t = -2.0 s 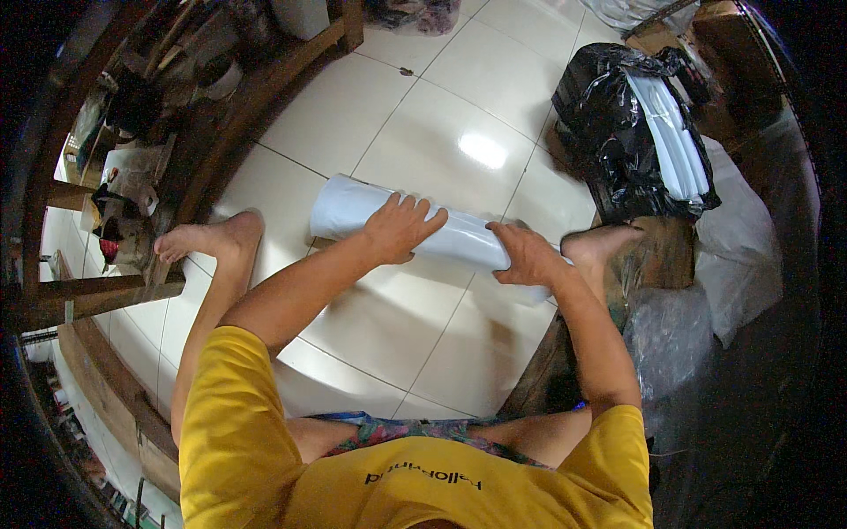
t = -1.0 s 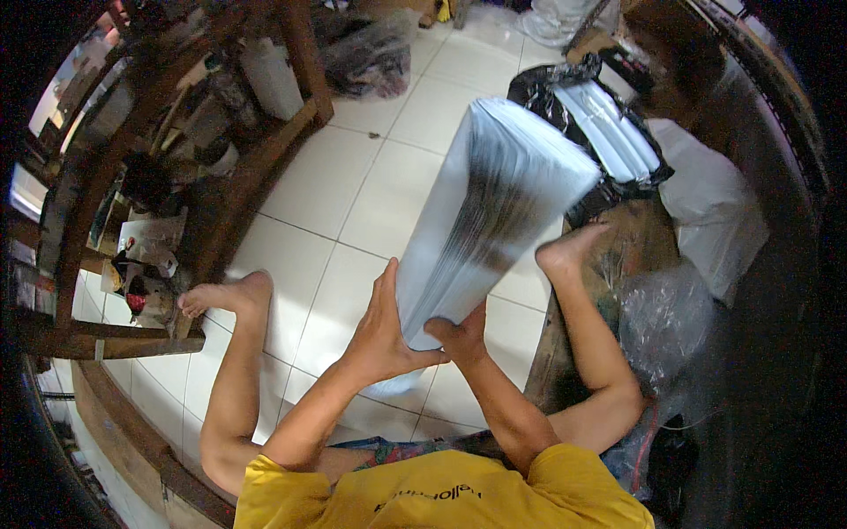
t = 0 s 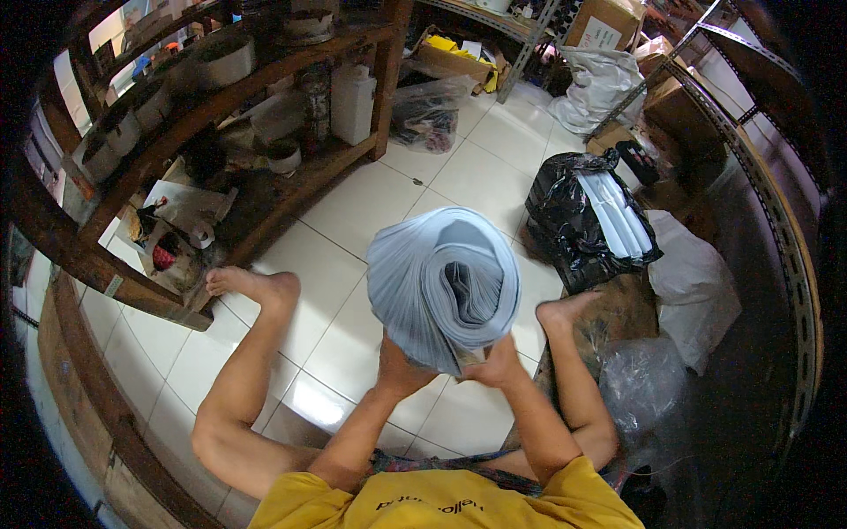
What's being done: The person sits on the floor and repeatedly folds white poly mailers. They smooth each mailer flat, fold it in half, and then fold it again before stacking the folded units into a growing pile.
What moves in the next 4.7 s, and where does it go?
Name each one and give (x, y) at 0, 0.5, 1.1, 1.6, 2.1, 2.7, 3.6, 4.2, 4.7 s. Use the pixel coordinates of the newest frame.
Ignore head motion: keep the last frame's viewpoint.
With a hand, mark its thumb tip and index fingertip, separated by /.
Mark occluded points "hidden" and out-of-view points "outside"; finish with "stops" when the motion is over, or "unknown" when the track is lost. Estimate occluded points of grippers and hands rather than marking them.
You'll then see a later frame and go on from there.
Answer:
bundle of white poly mailers: (443, 294) (400, 290) (438, 289) (419, 290) (466, 281) (476, 289) (472, 291) (463, 292) (464, 287)
left hand: (448, 365)/(412, 313) (435, 366)/(417, 328) (445, 370)/(407, 321) (432, 368)/(384, 316) (454, 353)/(397, 317) (451, 359)/(396, 314) (460, 353)/(403, 318) stops
right hand: (439, 377)/(469, 284) (380, 362)/(353, 179) (389, 355)/(361, 147) (396, 311)/(385, 167) (478, 306)/(506, 198) (525, 207)/(529, 151) (509, 243)/(508, 220) (519, 276)/(494, 244) (524, 264)/(499, 228)

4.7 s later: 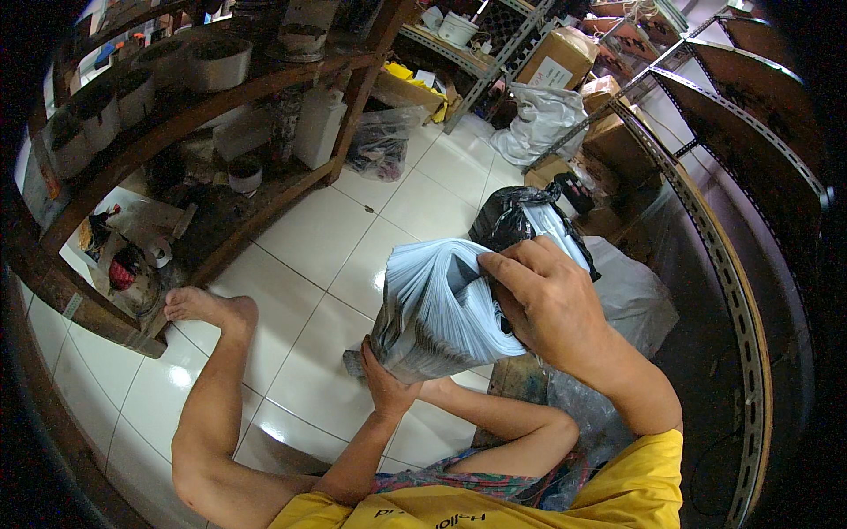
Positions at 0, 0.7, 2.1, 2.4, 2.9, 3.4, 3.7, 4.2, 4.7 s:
bundle of white poly mailers: (434, 312) (434, 314) (453, 314) (457, 297) (458, 296) (457, 303) (458, 299) (459, 292) (458, 299)
right hand: (506, 291)/(489, 261) (506, 293)/(486, 272) (503, 264)/(467, 229) (512, 264)/(508, 221) (508, 263)/(497, 226) (491, 256)/(459, 222) (526, 270)/(523, 240) (510, 234)/(499, 209) (492, 241)/(461, 223)

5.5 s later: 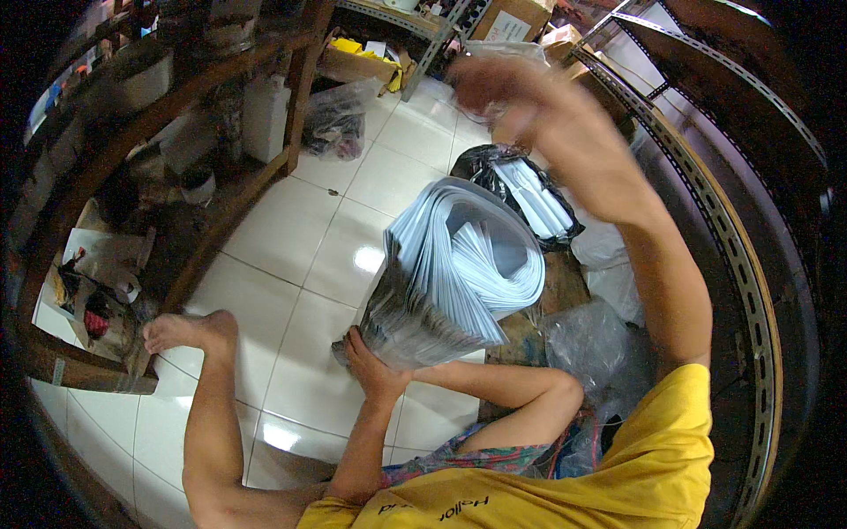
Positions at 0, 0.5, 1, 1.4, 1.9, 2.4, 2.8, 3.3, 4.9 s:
bundle of white poly mailers: (443, 278) (426, 286) (420, 269) (403, 269) (393, 281) (340, 248) (428, 272) (376, 293) (351, 262)
left hand: (408, 356)/(351, 325) (403, 359)/(347, 327) (397, 353)/(350, 320) (391, 349)/(354, 319) (399, 373)/(385, 347) (378, 325)/(359, 309) (370, 285)/(382, 262) (353, 348)/(367, 332) (375, 352)/(350, 323)
right hand: (505, 124)/(460, 72) (457, 231)/(451, 120) (597, 212)/(565, 142) (388, 355)/(403, 307) (398, 374)/(393, 329) (406, 336)/(403, 308) (614, 320)/(549, 225) (388, 401)/(398, 298) (385, 312)/(373, 286)

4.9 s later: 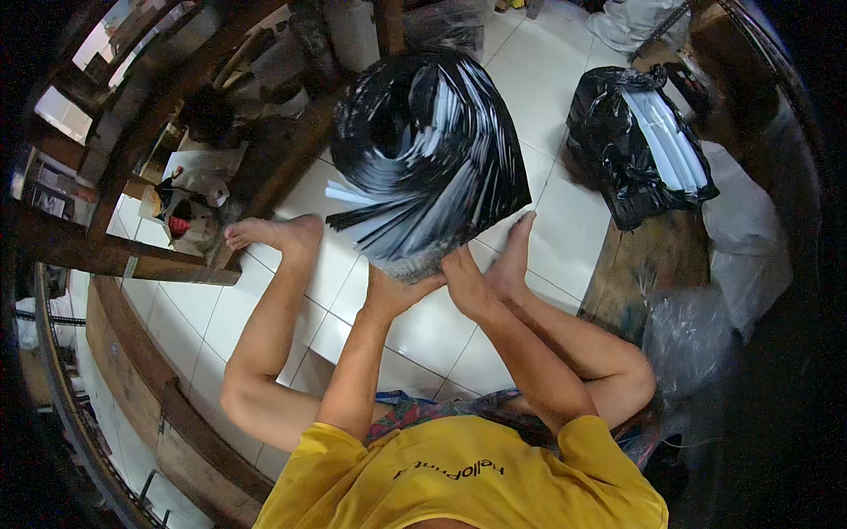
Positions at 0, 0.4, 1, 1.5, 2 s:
bundle of white poly mailers: (426, 169) (368, 154) (402, 162) (431, 190) (469, 256)
left hand: (440, 271)/(420, 234) (413, 238)/(394, 223) (405, 264)/(388, 230) (437, 283)/(403, 235) (466, 285)/(376, 242)
right hand: (448, 228)/(453, 198) (437, 242)/(427, 214) (418, 234)/(446, 175) (511, 223)/(467, 201) (267, 249)/(226, 113)

